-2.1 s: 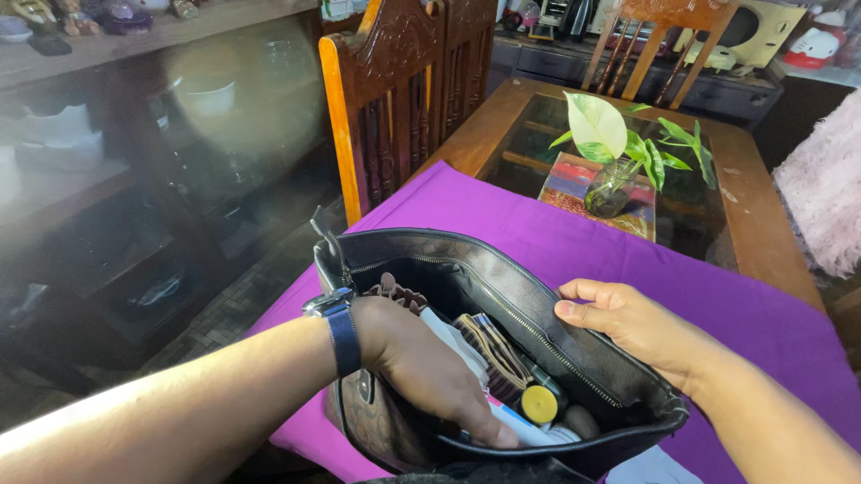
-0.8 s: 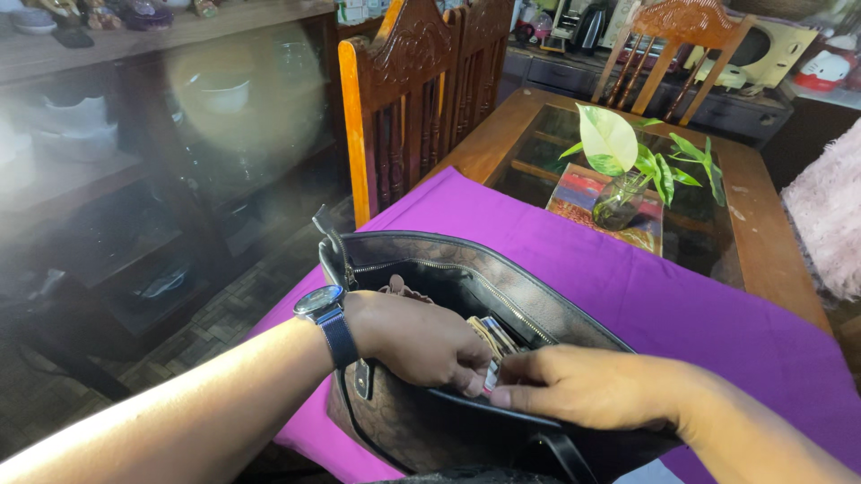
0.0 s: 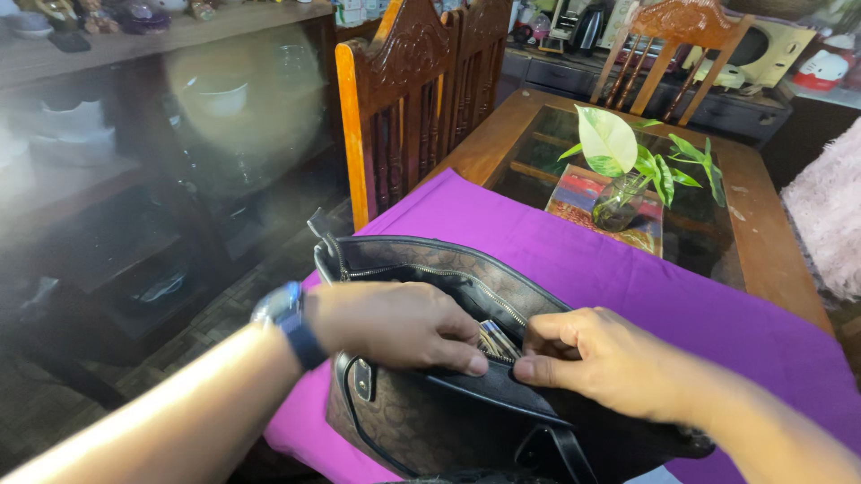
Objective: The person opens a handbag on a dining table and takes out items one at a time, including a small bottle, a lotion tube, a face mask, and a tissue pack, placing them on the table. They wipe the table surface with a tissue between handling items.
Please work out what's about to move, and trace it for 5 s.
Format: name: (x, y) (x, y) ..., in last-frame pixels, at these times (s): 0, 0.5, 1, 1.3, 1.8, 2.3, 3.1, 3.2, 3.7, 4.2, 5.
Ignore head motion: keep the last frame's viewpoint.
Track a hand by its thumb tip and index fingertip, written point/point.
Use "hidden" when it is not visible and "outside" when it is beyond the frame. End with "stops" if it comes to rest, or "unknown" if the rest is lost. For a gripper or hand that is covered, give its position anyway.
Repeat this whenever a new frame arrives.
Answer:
brown patterned handbag: (491, 383) (511, 380) (514, 376) (512, 375) (493, 382) (495, 380) (479, 387) (480, 386) (468, 384) (468, 383) (474, 386)
left hand: (475, 367)/(458, 364) (512, 346)/(468, 346) (358, 296)/(319, 284) (358, 294)/(315, 249) (319, 226)/(323, 231) (297, 229)/(308, 231) (303, 224)/(317, 223) (306, 225)/(319, 224) (301, 218)/(319, 219) stops
right hand: (511, 371)/(544, 369) (430, 260)/(431, 245) (425, 252)/(437, 259) (411, 252)/(412, 270) (434, 275)/(413, 255) (427, 283)/(420, 274) (337, 262)/(339, 250) (328, 251)/(338, 243) (349, 257)/(349, 258) (357, 261)/(346, 249) (342, 243)/(340, 240)

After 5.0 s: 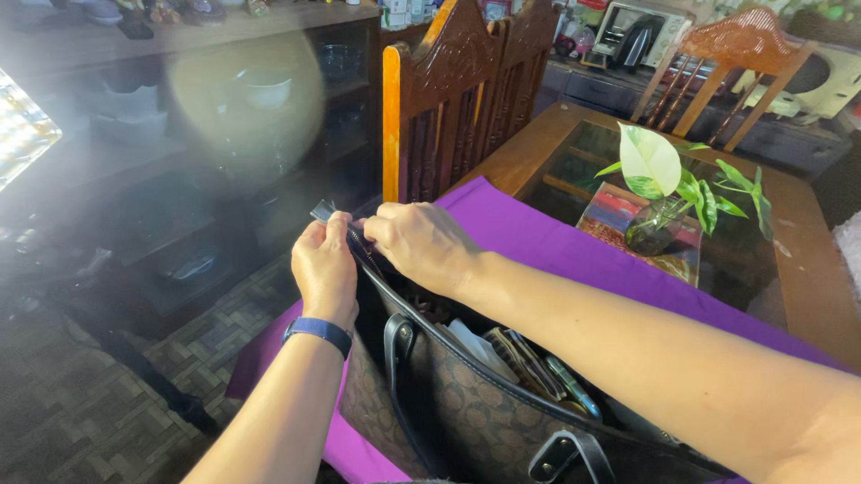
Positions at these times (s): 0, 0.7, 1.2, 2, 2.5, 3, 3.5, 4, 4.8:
brown patterned handbag: (491, 397) (494, 388) (513, 395) (491, 374) (492, 376) (484, 370) (483, 373) (488, 377) (497, 370)
left hand: (339, 212)/(353, 219) (318, 210)/(333, 218) (467, 324)/(464, 313) (431, 298)/(447, 293) (501, 345)/(422, 272) (478, 348)/(438, 288) (480, 346)/(439, 287) (482, 349)/(440, 290) (454, 270)/(406, 227)
right hand: (374, 240)/(372, 238) (463, 334)/(466, 328) (548, 339)/(541, 306) (528, 307)/(545, 324) (538, 347)/(551, 315) (537, 341)/(541, 290) (479, 302)/(479, 283) (475, 281)/(477, 280) (492, 272)/(473, 277)

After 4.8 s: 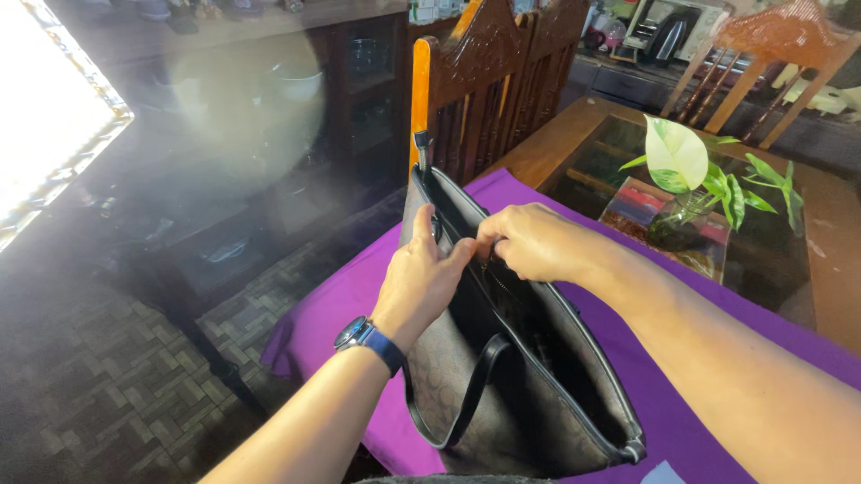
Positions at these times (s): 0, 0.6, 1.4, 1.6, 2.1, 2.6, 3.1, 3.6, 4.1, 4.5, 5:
brown patterned handbag: (504, 343) (504, 339) (504, 344) (503, 345) (501, 345) (495, 342) (496, 345) (483, 346) (480, 334) (464, 316) (463, 336)
left hand: (467, 246)/(423, 206) (458, 252)/(424, 205) (457, 244)/(417, 202) (450, 243)/(416, 194) (453, 245)/(422, 198) (457, 247)/(427, 196) (422, 241)/(394, 217) (378, 229)/(397, 257) (339, 274)/(351, 284) (334, 273)/(342, 283) (337, 282)/(355, 295)
right hand: (504, 250)/(486, 255) (497, 247)/(487, 248) (494, 249)/(489, 253) (504, 285)/(507, 282) (572, 386)/(579, 380) (617, 433)/(626, 431) (548, 319)/(566, 325) (470, 308)/(497, 289) (478, 289)/(494, 268) (454, 279)/(466, 264) (462, 297)/(478, 289)

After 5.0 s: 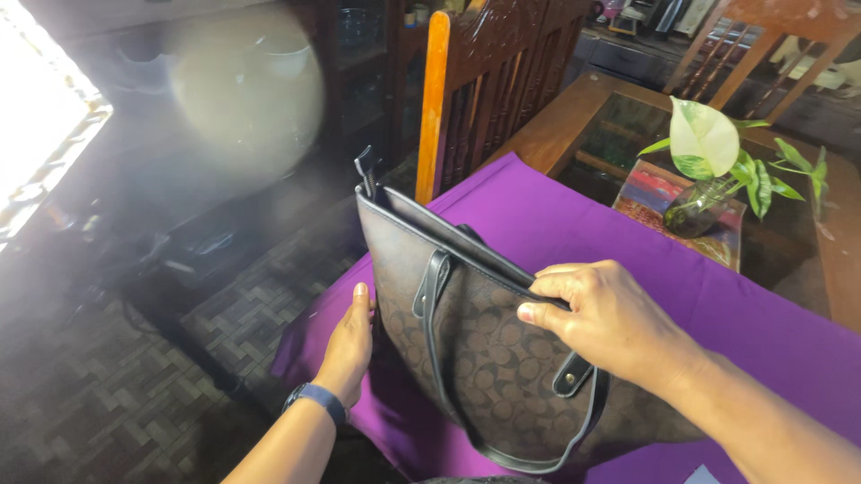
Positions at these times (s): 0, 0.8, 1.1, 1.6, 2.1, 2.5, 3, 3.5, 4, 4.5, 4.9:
white tissue: (701, 476) (701, 476) (701, 476) outside outside outside (836, 468) (749, 394) (724, 362) (688, 313) (729, 327)
left hand: (359, 289)/(374, 298) (441, 304)/(443, 340) (556, 403)/(539, 430) outside outside outside/(640, 461) (661, 473)/(655, 427) (703, 458)/(667, 400) (721, 459)/(688, 392) (711, 456)/(676, 398) (715, 457)/(679, 399)
right hand: (517, 313)/(531, 302) (654, 279)/(655, 266) (727, 471)/(722, 456) outside outside outside outside/(779, 480) (718, 438)/(705, 404) (670, 392)/(658, 360) (663, 348)/(653, 322) (717, 366)/(710, 344)

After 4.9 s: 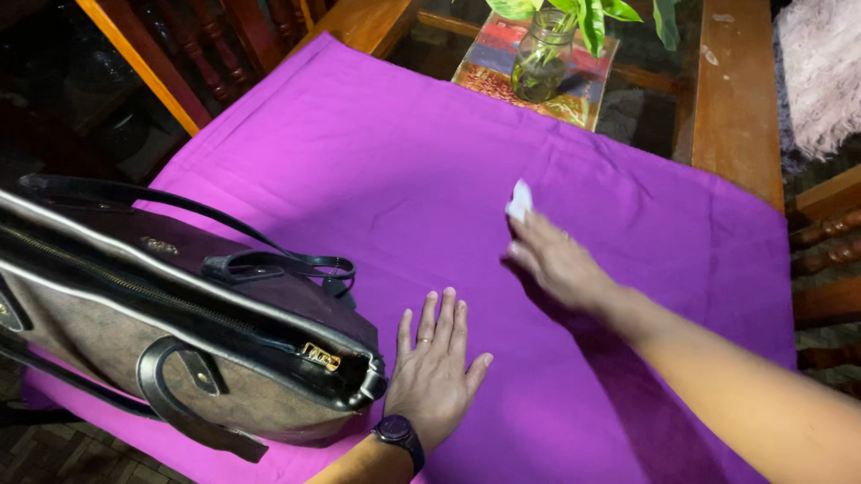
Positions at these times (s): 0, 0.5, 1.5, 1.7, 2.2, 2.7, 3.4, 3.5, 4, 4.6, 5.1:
brown patterned handbag: (175, 329) (175, 329) (175, 329) (175, 329) (175, 329) (175, 329) (96, 296) (106, 295) (244, 253) (580, 312) (583, 306)
white tissue: (519, 203) (556, 252) (585, 323) (501, 392) (448, 295) (391, 204) hidden hidden hidden hidden hidden
left hand: (486, 353)/(456, 299) (484, 356)/(457, 301) outside/(507, 459) outside (303, 467)/(311, 450) (137, 400)/(154, 396) outside/(64, 220) (3, 208)/(85, 218) (222, 186)/(231, 163) (244, 178)/(233, 150) (252, 199)/(232, 155)
right hand: (527, 247)/(528, 222) (561, 310)/(556, 289) (538, 371)/(554, 337) (473, 457)/(458, 424) (434, 361)/(438, 316) (374, 211)/(379, 216) (22, 274)/(106, 252) (23, 264)/(104, 240) (273, 211)/(341, 235) (609, 266)/(668, 289) (616, 275)/(655, 307)

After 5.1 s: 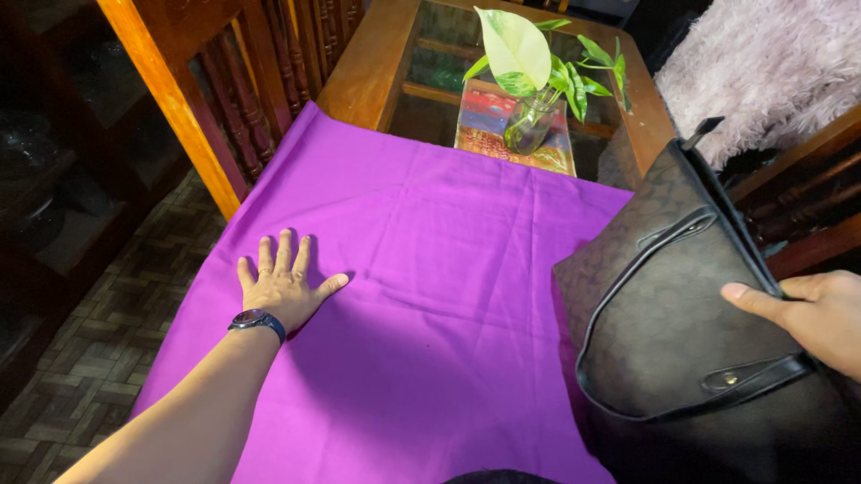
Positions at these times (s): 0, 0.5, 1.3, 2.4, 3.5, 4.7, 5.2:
brown patterned handbag: (700, 323) (661, 298) stops
white tissue: hidden (509, 276) outside (461, 199) (364, 347) (510, 397) (616, 473)
left hand: (346, 278)/(305, 236) (384, 365)/(345, 305) (268, 377)/(215, 352) (372, 283)/(330, 249) (290, 277)/(253, 252) (401, 375)/(367, 332) (414, 376)/(384, 332)
right hand: (729, 294)/(753, 313) (501, 270)/(492, 255) outside (441, 222)/(442, 208) (367, 342)/(352, 339) (512, 427)/(494, 409) outside

